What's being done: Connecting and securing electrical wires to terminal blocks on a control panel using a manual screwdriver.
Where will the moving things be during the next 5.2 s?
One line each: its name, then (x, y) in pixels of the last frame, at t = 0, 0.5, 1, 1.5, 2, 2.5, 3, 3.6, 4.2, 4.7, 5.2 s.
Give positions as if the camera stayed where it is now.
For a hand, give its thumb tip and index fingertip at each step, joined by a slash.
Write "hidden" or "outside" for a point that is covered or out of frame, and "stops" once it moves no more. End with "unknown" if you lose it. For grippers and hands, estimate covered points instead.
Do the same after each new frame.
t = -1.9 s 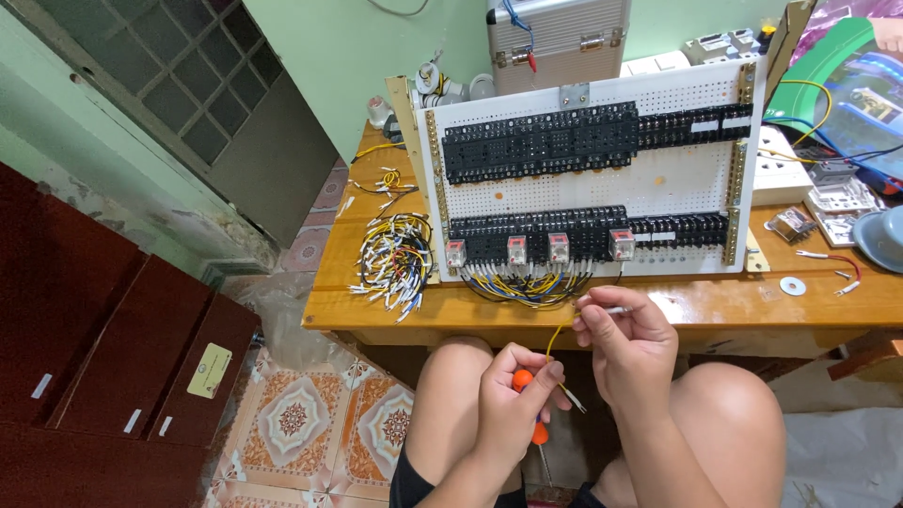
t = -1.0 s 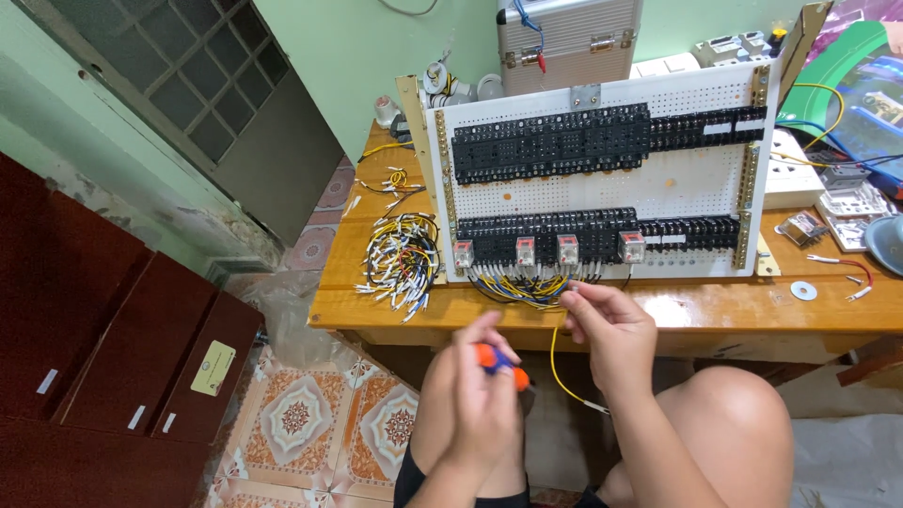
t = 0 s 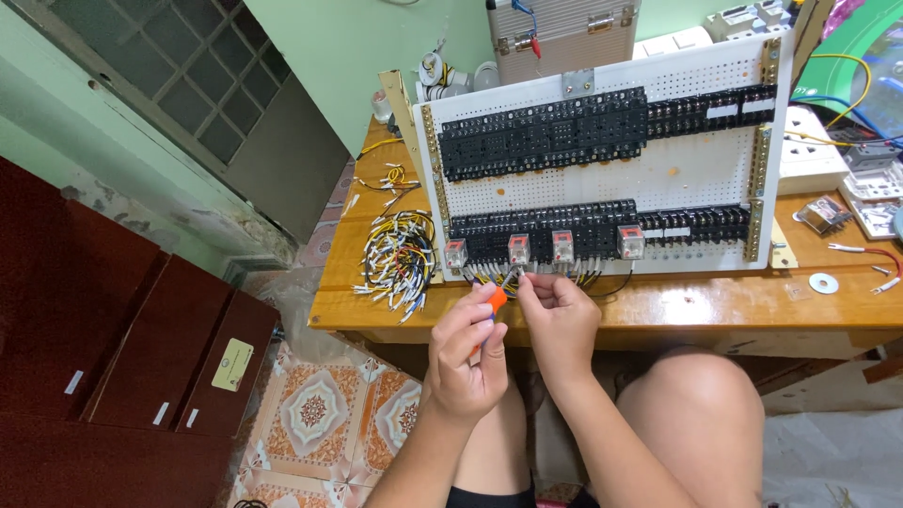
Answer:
orange and blue screwdriver: (492, 303) (506, 304) (502, 292) (492, 299) (493, 298) (490, 298) (493, 300) (496, 315) (493, 322) (501, 326) (496, 319)
left hand: (497, 333)/(486, 327) (533, 327)/(512, 310) (516, 313)/(490, 260) (499, 316)/(486, 293) (508, 311)/(495, 287) (510, 311)/(479, 273) (512, 307)/(489, 291) (510, 345)/(516, 347) (502, 347)/(512, 334) (513, 345)/(503, 347) (504, 345)/(500, 333)

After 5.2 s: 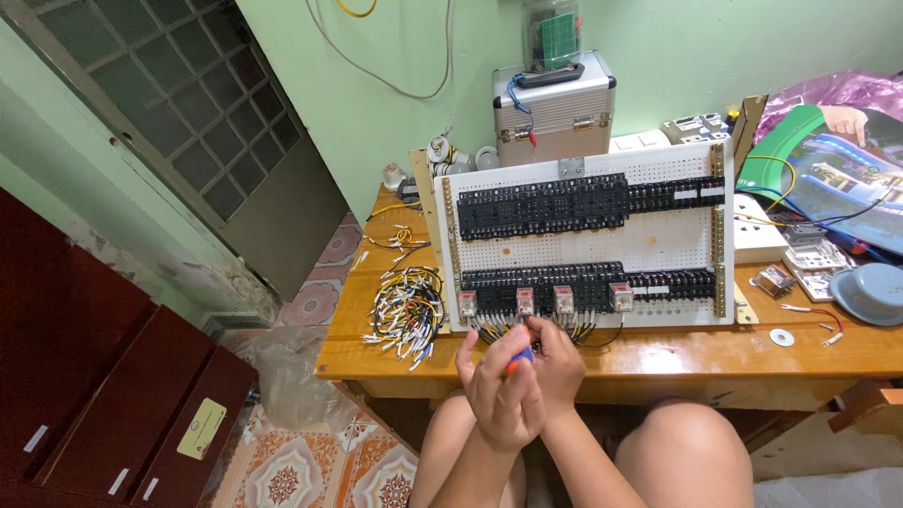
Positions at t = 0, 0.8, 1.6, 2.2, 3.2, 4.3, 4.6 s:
orange and blue screwdriver: (522, 354) (526, 355) (514, 351) (547, 385) (607, 337) (634, 335) (641, 352)
short yellow wire with white ends: hidden hidden (556, 349) (574, 348) (597, 350) (575, 352) (569, 353)
left hand: (527, 380)/(529, 364) (553, 370)/(551, 375) (524, 374)/(528, 368) (565, 400)/(572, 397) (619, 363)/(615, 362) (666, 374)/(665, 338) (673, 375)/(702, 373)
right hand: (524, 338)/(529, 323) (520, 336)/(528, 325) (570, 366)/(569, 367) (604, 360)/(602, 352) (611, 330)/(619, 325) (632, 347)/(622, 329) (631, 333)/(628, 335)

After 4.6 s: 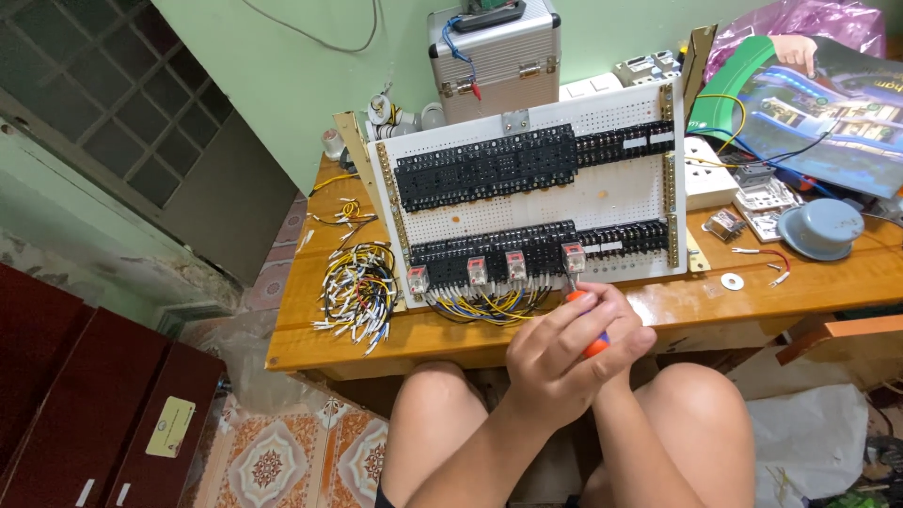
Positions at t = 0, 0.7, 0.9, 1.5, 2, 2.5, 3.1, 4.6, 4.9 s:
orange and blue screwdriver: (587, 317) (536, 335) (484, 325) (497, 325) (502, 323) (535, 308) (599, 313) (578, 323) (576, 314)
left hand: (620, 338)/(648, 336) (585, 357)/(571, 363) (521, 345)/(500, 349) (520, 342)/(504, 344) (526, 337)/(511, 339) (561, 320)/(560, 319) (624, 348)/(644, 340) (600, 364)/(598, 328) (594, 347)/(614, 333)
right hand: (585, 291)/(582, 293) (569, 293)/(572, 287) (572, 290)/(573, 285) (568, 285)/(571, 281) (568, 287)/(571, 280) (567, 284)/(573, 275) (579, 311)/(584, 294) (576, 294)/(572, 297) (598, 291)/(582, 278)

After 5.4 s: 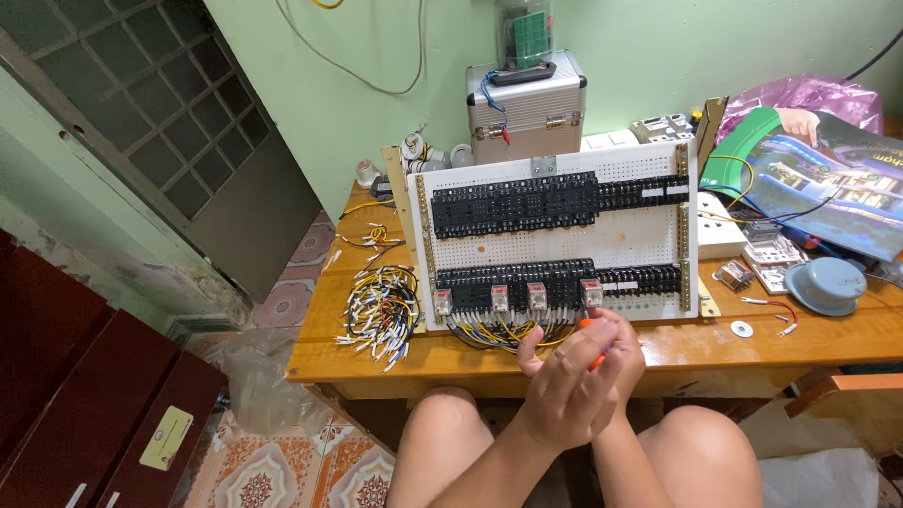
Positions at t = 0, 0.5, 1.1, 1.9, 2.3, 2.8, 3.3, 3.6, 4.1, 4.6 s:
orange and blue screwdriver: (590, 336) (601, 347) (601, 349) (364, 314) (377, 349) (355, 344) (345, 334) (351, 331) (375, 338) (366, 314)
left hand: (598, 379)/(625, 354) (620, 392)/(634, 356) (605, 367)/(640, 374) (378, 297)/(373, 286) (410, 320)/(413, 326) (379, 309)/(369, 315) (354, 300)/(355, 307) (371, 301)/(363, 305) (406, 301)/(405, 322) (391, 282)/(393, 290)
right hand: (598, 327)/(594, 318) (608, 323)/(595, 316) (600, 321)/(601, 311) (564, 334)/(584, 314) (571, 323)/(587, 311) (578, 324)/(592, 312) stops

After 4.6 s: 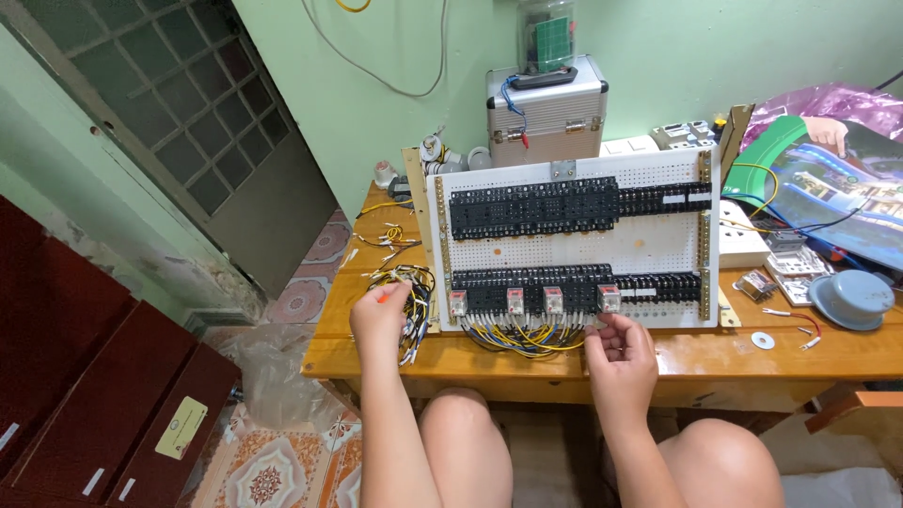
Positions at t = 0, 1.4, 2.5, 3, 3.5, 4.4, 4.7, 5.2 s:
orange and blue screwdriver: (381, 313) (345, 335) (356, 330) (473, 379) (503, 357) (533, 364) (552, 341) (576, 329)
short black wire with white ends: hidden hidden (388, 319) (533, 367) (561, 366) (573, 366) stops
left hand: (407, 282)/(408, 290) (367, 304)/(374, 306) (391, 300)/(382, 300) (527, 369)/(520, 371) (532, 351)/(529, 353) (536, 354)/(544, 319) (552, 337)/(548, 313) (579, 347)/(575, 337)
right hand: (593, 330)/(599, 319) (588, 332)/(594, 320) (590, 333)/(598, 321) (540, 377)/(533, 362) (577, 350)/(572, 346) (592, 339)/(588, 344) stops

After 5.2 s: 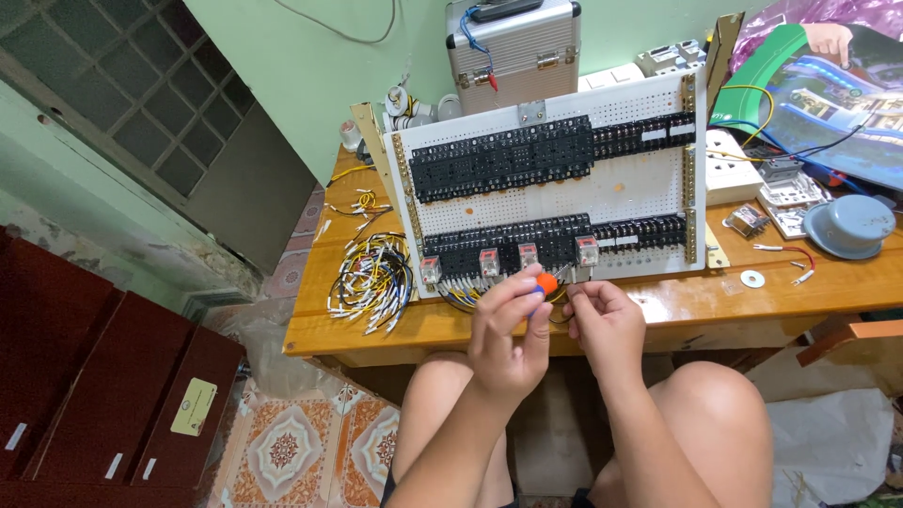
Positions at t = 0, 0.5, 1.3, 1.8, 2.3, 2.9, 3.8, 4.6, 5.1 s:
orange and blue screwdriver: (542, 286) (590, 275) (605, 299) (515, 270) (537, 273) (540, 271) (593, 306) (576, 308) (580, 306)
left hand: (546, 305)/(540, 296) (613, 280)/(603, 286) (616, 300)/(614, 251) (520, 259)/(515, 250) (546, 257)/(539, 247) (552, 257)/(545, 248) (608, 326)/(642, 312) (586, 336)/(605, 310) (585, 354)/(602, 309)
right hand: (573, 292)/(568, 294) (576, 268)/(574, 264) (604, 280)/(596, 302) (577, 285)/(576, 286) (576, 283)/(574, 286) (573, 281)/(573, 285) (580, 288)/(584, 303) (574, 292)/(576, 301) (579, 286)/(576, 297)

